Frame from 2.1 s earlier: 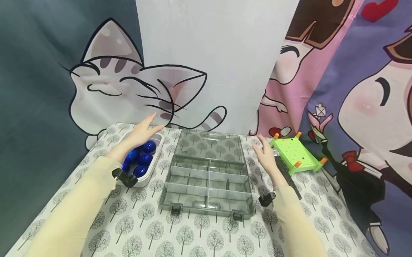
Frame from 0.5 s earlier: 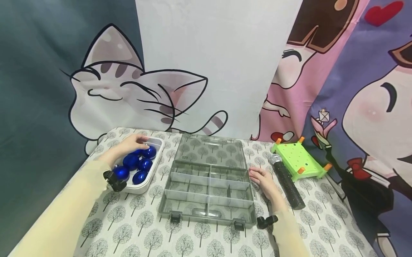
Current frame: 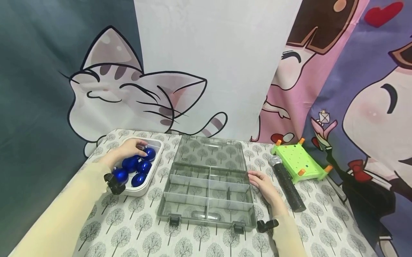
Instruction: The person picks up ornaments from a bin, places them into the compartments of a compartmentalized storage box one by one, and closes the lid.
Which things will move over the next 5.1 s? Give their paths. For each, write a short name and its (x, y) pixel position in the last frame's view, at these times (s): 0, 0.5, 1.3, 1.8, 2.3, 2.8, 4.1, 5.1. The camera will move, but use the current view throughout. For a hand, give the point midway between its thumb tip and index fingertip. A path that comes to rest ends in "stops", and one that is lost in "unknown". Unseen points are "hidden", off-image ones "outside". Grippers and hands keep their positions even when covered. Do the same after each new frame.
shiny blue ball ornament: (149, 153) (149, 154) (150, 154) (151, 154) (152, 154) (151, 152) (177, 147) (224, 168)
left hand: (146, 150) (145, 151) (148, 154) (150, 155) (152, 156) (151, 155) (178, 146) (227, 169)

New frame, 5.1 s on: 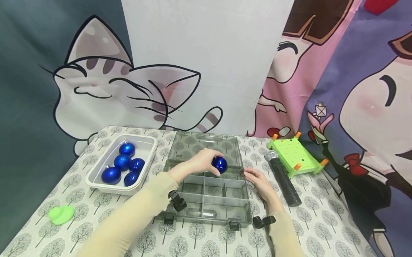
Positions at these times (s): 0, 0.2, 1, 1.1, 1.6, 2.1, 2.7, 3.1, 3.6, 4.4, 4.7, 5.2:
shiny blue ball ornament: (220, 165) (221, 167) (223, 169) (223, 170) (224, 171) (222, 173) stops
left hand: (222, 166) (224, 169) (225, 172) (225, 172) (226, 173) (226, 174) (211, 165) (183, 153) (146, 140) (128, 143) stops

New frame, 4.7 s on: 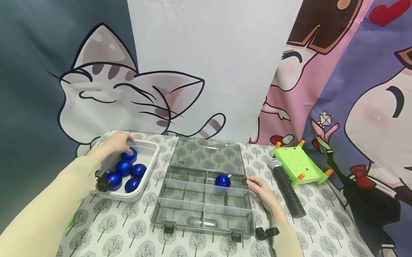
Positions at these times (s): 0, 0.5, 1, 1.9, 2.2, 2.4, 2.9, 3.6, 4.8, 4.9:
satin blue ball ornament: (129, 154) (130, 154) (130, 154) (132, 155) (132, 155) (132, 154) (131, 152) (135, 145) (182, 163) (183, 166)
left hand: (131, 148) (130, 150) (131, 153) (132, 157) unknown

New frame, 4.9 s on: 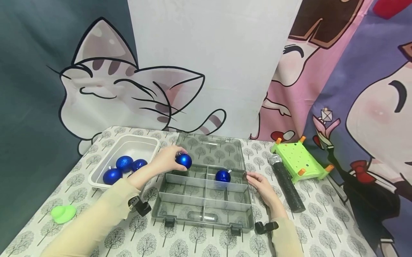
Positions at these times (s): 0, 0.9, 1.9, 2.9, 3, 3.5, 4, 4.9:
satin blue ball ornament: (183, 162) (188, 168) (188, 170) stops
left hand: (186, 162) (190, 169) (190, 170) (189, 171) (188, 171) (179, 163) (157, 153) (143, 162)

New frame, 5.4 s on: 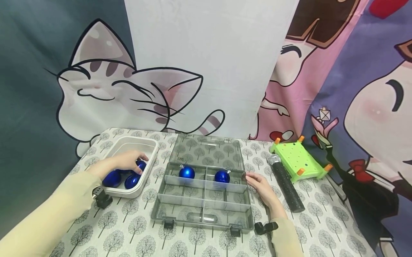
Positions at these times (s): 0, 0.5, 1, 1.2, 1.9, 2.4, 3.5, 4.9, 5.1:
shiny blue ball ornament: (138, 167) (139, 167) (139, 167) (139, 167) (139, 156) (151, 147) (218, 164) (240, 193) (240, 194)
left hand: (142, 168) (142, 169) (142, 170) (142, 169) (142, 156) (153, 145) (224, 166) (245, 197) (245, 197)

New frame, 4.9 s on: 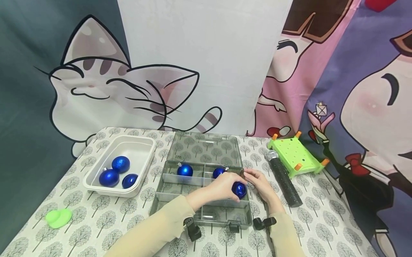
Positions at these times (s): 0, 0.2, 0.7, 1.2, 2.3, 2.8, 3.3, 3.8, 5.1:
left hand: (244, 193) (243, 194) (244, 195) (244, 195) (199, 173) (156, 152) (132, 153) (125, 163) (123, 164)

